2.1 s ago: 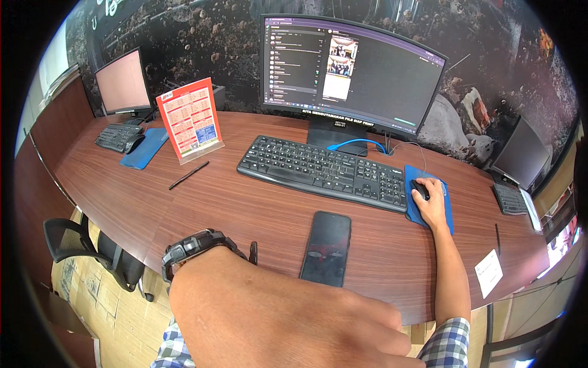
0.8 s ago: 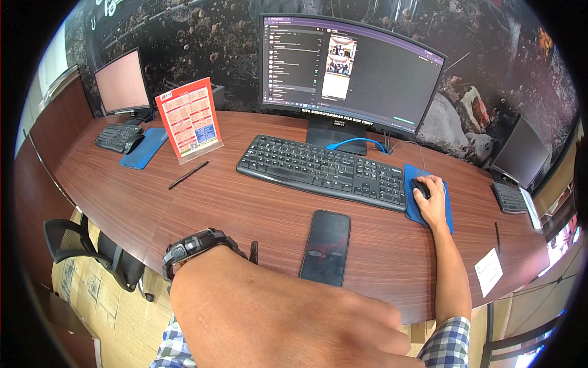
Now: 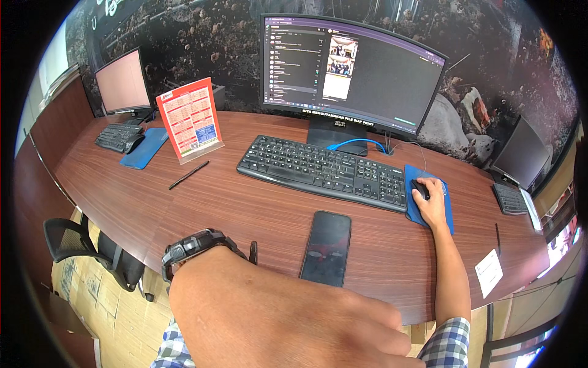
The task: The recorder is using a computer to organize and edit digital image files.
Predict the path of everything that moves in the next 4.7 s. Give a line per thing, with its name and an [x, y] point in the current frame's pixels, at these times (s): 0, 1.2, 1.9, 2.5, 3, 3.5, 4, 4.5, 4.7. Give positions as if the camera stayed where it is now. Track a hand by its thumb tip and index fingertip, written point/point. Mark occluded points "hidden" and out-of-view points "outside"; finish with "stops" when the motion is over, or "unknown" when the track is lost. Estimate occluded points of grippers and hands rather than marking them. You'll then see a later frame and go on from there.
left hand: outside outside outside outside outside outside/[400, 342] [281, 168]/[254, 142] unknown

